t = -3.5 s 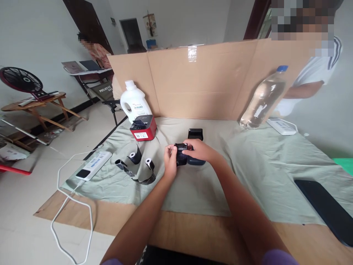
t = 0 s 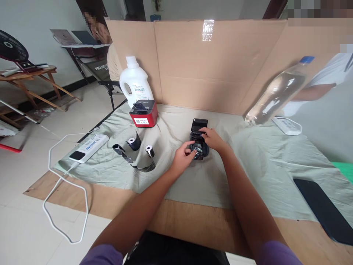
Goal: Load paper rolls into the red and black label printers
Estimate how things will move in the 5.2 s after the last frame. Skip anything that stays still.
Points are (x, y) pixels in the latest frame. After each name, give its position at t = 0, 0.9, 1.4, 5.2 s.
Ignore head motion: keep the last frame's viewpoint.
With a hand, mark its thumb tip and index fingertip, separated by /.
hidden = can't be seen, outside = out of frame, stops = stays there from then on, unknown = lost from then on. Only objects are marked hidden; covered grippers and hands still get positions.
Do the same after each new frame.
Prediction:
black label printer: (200, 140) (198, 144) (196, 145) (266, 135)
left hand: (198, 150)/(195, 143) (200, 164)/(203, 164) (201, 163)/(208, 162) (280, 170)/(275, 158)
right hand: (203, 135)/(197, 132) (203, 136)/(200, 133) (200, 138)/(202, 132) (314, 118)/(297, 116)

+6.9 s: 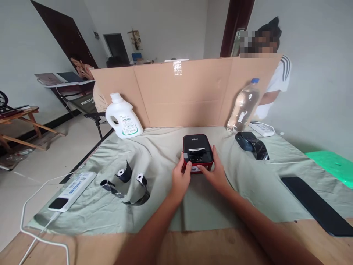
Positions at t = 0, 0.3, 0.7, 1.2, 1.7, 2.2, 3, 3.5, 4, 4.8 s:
thin black paper roll: hidden hidden hidden hidden hidden hidden hidden hidden (189, 145) (137, 145)
left hand: (189, 160)/(185, 150) (188, 163)/(183, 153) (187, 163)/(183, 152) (187, 163)/(186, 155) (185, 159)/(187, 158) (187, 164)/(186, 154) stops
right hand: (198, 164)/(214, 145) (197, 166)/(213, 148) (198, 165)/(212, 148) (198, 165)/(209, 148) (198, 165)/(209, 147) (200, 164)/(209, 148) (208, 138)/(203, 141) (193, 150)/(191, 151) (189, 145)/(187, 145) (139, 145)/(135, 142)

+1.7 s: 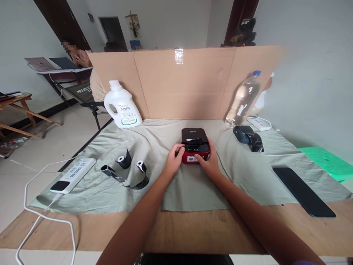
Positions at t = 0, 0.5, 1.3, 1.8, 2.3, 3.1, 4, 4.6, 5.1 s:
red label printer: (195, 145) (194, 143) (194, 143) (193, 143) (191, 143) (190, 139) (191, 142) (193, 142) (194, 144)
black paper roll with white core: (141, 167) (141, 167) (141, 167) (141, 167) (141, 167) (141, 167) (141, 167) (130, 165) (192, 127)
thin black paper roll: hidden hidden hidden hidden (188, 134) (137, 134) (134, 139) stops
left hand: (184, 147)/(185, 147) (185, 152)/(185, 144) (185, 152)/(184, 143) (186, 152)/(185, 142) (186, 152)/(184, 142) (186, 152)/(185, 141) (191, 157)/(186, 142) stops
right hand: (196, 153)/(207, 137) (198, 153)/(207, 138) (207, 128)/(201, 131) (192, 141)/(190, 141) (189, 134)/(186, 134) (138, 134)/(134, 131) (135, 143)/(133, 145) (134, 168)/(136, 165) (197, 123)/(183, 122)

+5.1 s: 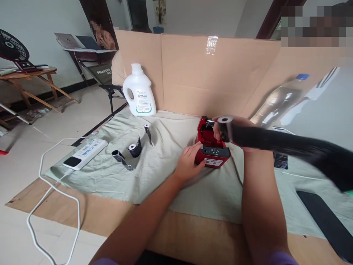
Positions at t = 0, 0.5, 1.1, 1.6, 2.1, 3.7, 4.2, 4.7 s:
black paper roll with white core: (226, 130) (211, 143) (214, 149) hidden hidden hidden hidden hidden
thin black paper roll: (147, 130) (147, 130) (147, 130) (147, 130) (147, 130) (149, 128) (151, 145) (151, 146)
left hand: (205, 160)/(203, 145) (204, 160)/(204, 144) (206, 162)/(215, 157) (207, 161)/(216, 159) (205, 159)/(207, 143) (156, 122)/(150, 122) (154, 143)/(152, 140) (197, 139)/(199, 140)
right hand: (233, 126)/(211, 121) (212, 141)/(205, 136) (226, 121)/(230, 126) (223, 142)/(223, 127) (226, 142)/(222, 131) (226, 143)/(223, 134) (226, 143)/(223, 134) (207, 158)/(215, 141)

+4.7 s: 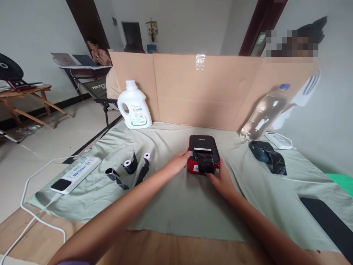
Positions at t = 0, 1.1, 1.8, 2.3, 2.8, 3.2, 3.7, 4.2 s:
black label printer: (261, 150) (261, 150) (261, 150) (255, 149) (203, 155) (203, 159) stops
red label printer: (204, 155) (142, 130) stops
right hand: (205, 169)/(211, 151) (148, 137)/(150, 124) (226, 138)/(226, 133) (251, 151)/(261, 145) (197, 161)/(210, 146) (197, 157)/(212, 145) (194, 155)/(207, 140) (193, 157)/(210, 138)

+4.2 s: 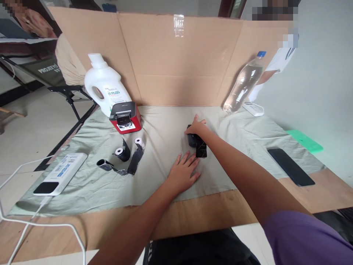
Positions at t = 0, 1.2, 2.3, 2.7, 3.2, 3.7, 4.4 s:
black label printer: (194, 138) (195, 139) (199, 131) (197, 127) stops
black paper roll with white core: hidden hidden (197, 129) (197, 129) (196, 129) (177, 130) (166, 140)
left hand: (200, 173)/(199, 160) (199, 173)/(199, 159) (199, 174)/(199, 160) (198, 174)/(200, 160) (200, 173)/(200, 160) (169, 146)/(168, 142) (170, 145)/(168, 144)
right hand: (185, 136)/(198, 116) (185, 134)/(203, 116) (199, 119)/(199, 119) (199, 127)/(197, 126) (200, 129)/(198, 124) (183, 128)/(182, 128) (170, 144)/(163, 141)

